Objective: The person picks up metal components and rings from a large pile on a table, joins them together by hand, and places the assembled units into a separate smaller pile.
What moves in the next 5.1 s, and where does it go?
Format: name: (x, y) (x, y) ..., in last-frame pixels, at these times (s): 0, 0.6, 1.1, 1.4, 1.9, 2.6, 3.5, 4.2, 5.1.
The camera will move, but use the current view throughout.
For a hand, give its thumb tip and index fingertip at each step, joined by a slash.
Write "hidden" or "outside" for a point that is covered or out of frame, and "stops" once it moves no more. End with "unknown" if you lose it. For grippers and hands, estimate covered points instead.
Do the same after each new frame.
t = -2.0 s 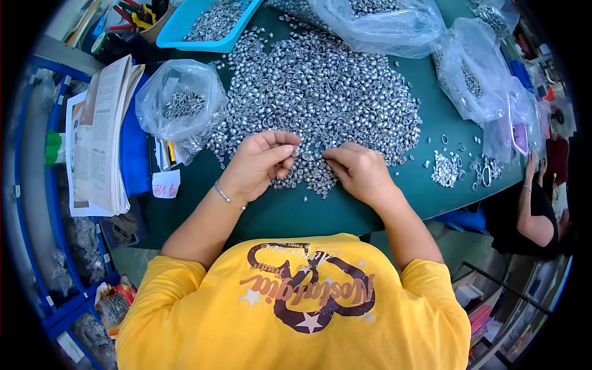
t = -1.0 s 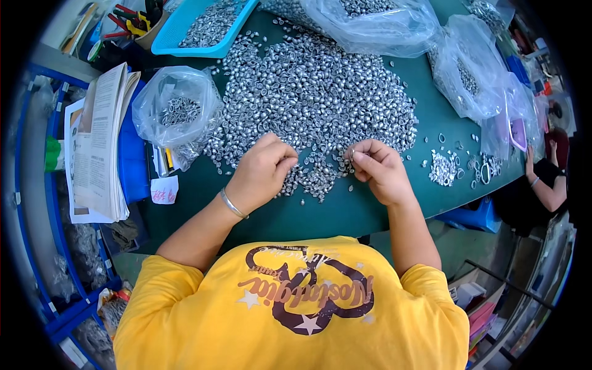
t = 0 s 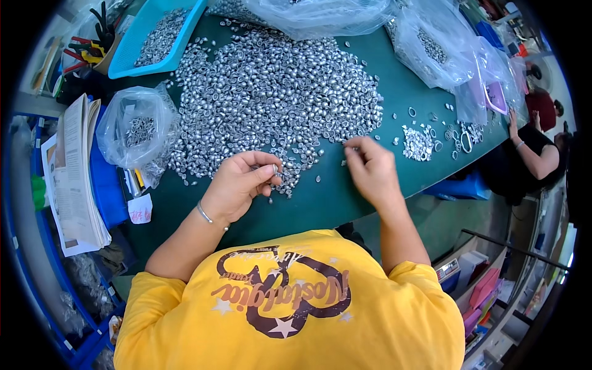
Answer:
bunch of small metal rings: (276, 170) (280, 167) (280, 167) (278, 167) (279, 168) hidden (265, 181) (228, 130) hidden
left hand: (271, 167)/(276, 161) (272, 167)/(279, 158) (276, 169)/(285, 159) (271, 166)/(280, 157) (273, 166)/(278, 157) (270, 166)/(279, 161) (269, 166)/(282, 159) (197, 117)/(232, 102) (120, 116)/(122, 107)
right hand: (351, 151)/(350, 147) (319, 162)/(319, 156) (317, 156)/(320, 153) (322, 152)/(324, 149) (319, 162)/(323, 155) (339, 155)/(336, 144) (319, 141)/(313, 129) (320, 151)/(313, 148) (312, 162)/(305, 157)

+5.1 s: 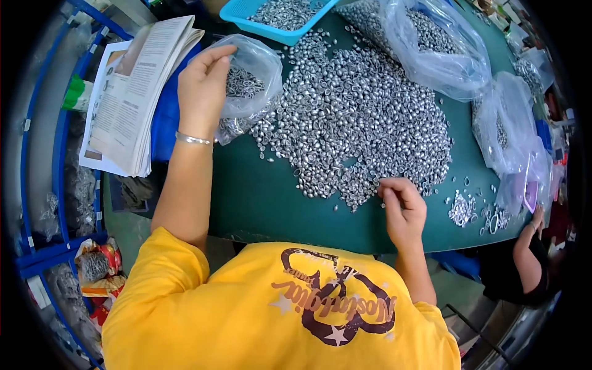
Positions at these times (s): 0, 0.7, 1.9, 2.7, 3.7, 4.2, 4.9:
small silver ring: hidden (298, 171) (340, 185) hidden hidden hidden hidden
left hand: (230, 57)/(234, 50) (293, 174)/(298, 167) (334, 186)/(341, 177) (281, 130)/(283, 123) (326, 187)/(327, 183) (317, 163)/(322, 159) (308, 143)/(312, 136)
right hand: (386, 190)/(383, 183) (351, 172)/(350, 166) (348, 186)/(357, 174) (352, 198)/(348, 188) (375, 193)/(376, 187) (364, 187)/(364, 180) (351, 225)/(339, 214)

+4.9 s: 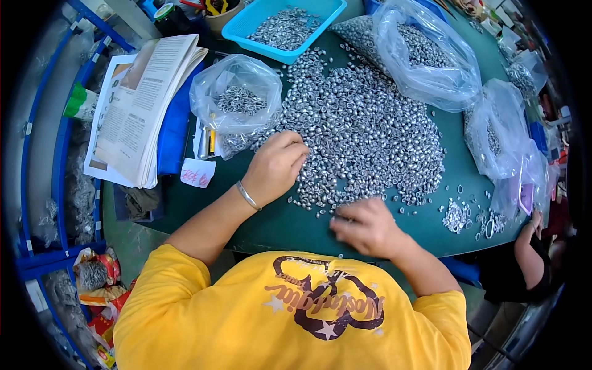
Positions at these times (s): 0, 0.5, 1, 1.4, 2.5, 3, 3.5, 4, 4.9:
small silver ring: hidden hidden (324, 161) (317, 167) (335, 185) hidden hidden hidden hidden
bunch of small metal rings: hidden hidden hidden hidden hidden hidden hidden (321, 160) (314, 174)
left hand: (306, 158)/(310, 150) (316, 152)/(317, 150) (319, 157)/(325, 153) (310, 166)/(315, 159) (326, 185)/(333, 175) (239, 104)/(240, 96) (290, 134)/(294, 130) (314, 159)/(313, 142) (310, 166)/(316, 164)
right hand: (348, 234)/(337, 224) (370, 229)/(365, 218) (355, 182)/(354, 175) (336, 143)/(335, 140) (345, 177)/(341, 170) (316, 134)/(314, 129) (330, 143)/(328, 139) (331, 154)/(326, 150) (328, 124)/(329, 120)

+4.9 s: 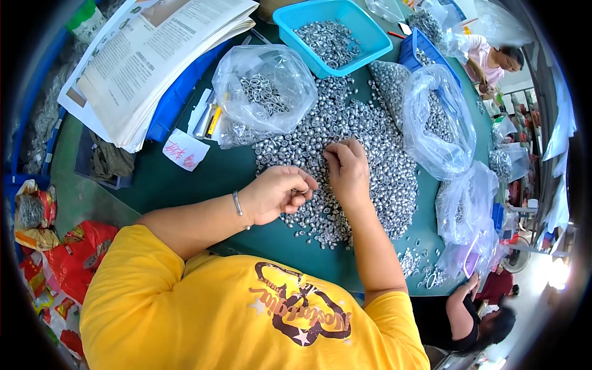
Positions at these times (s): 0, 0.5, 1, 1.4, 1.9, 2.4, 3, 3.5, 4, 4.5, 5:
bunch of small metal rings: (306, 194) (299, 200) (297, 199) (296, 198) (296, 199) (296, 199) (294, 199) hidden hidden hidden hidden
small silver ring: hidden hidden hidden hidden hidden hidden (336, 173) (313, 195) (312, 188) (316, 189) (317, 195)
left hand: (306, 186)/(312, 186) (306, 177)/(322, 198) (305, 178)/(318, 198) (304, 177)/(318, 196) (304, 179)/(319, 197) (304, 181)/(318, 198) (301, 179)/(315, 198) (307, 187)/(314, 196) (302, 182)/(311, 185) stops
right hand: (332, 150)/(334, 147) (333, 154)/(331, 150) (349, 162)/(343, 157) (359, 172)/(352, 164) (335, 181)/(331, 176) (337, 156)/(335, 155) (342, 171)/(340, 163) (324, 198)/(327, 195) (330, 152)/(330, 149) (333, 182)/(327, 181) (332, 187)/(342, 179)

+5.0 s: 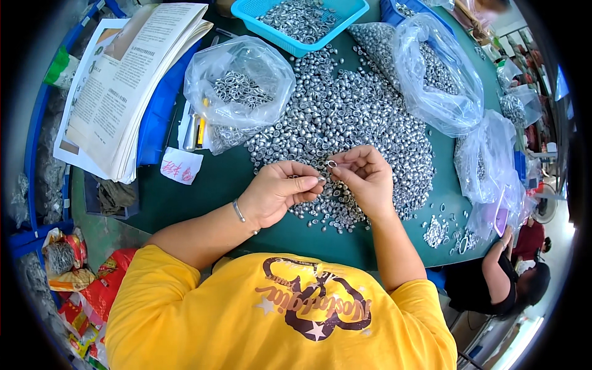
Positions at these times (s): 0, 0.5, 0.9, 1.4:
left hand: (310, 177)/(316, 173) (307, 171)/(310, 169) (251, 85)/(250, 70) (310, 157)/(311, 143)
right hand: (337, 168)/(345, 158) (322, 179)/(322, 171) (301, 129)/(298, 123) (324, 156)/(330, 143)

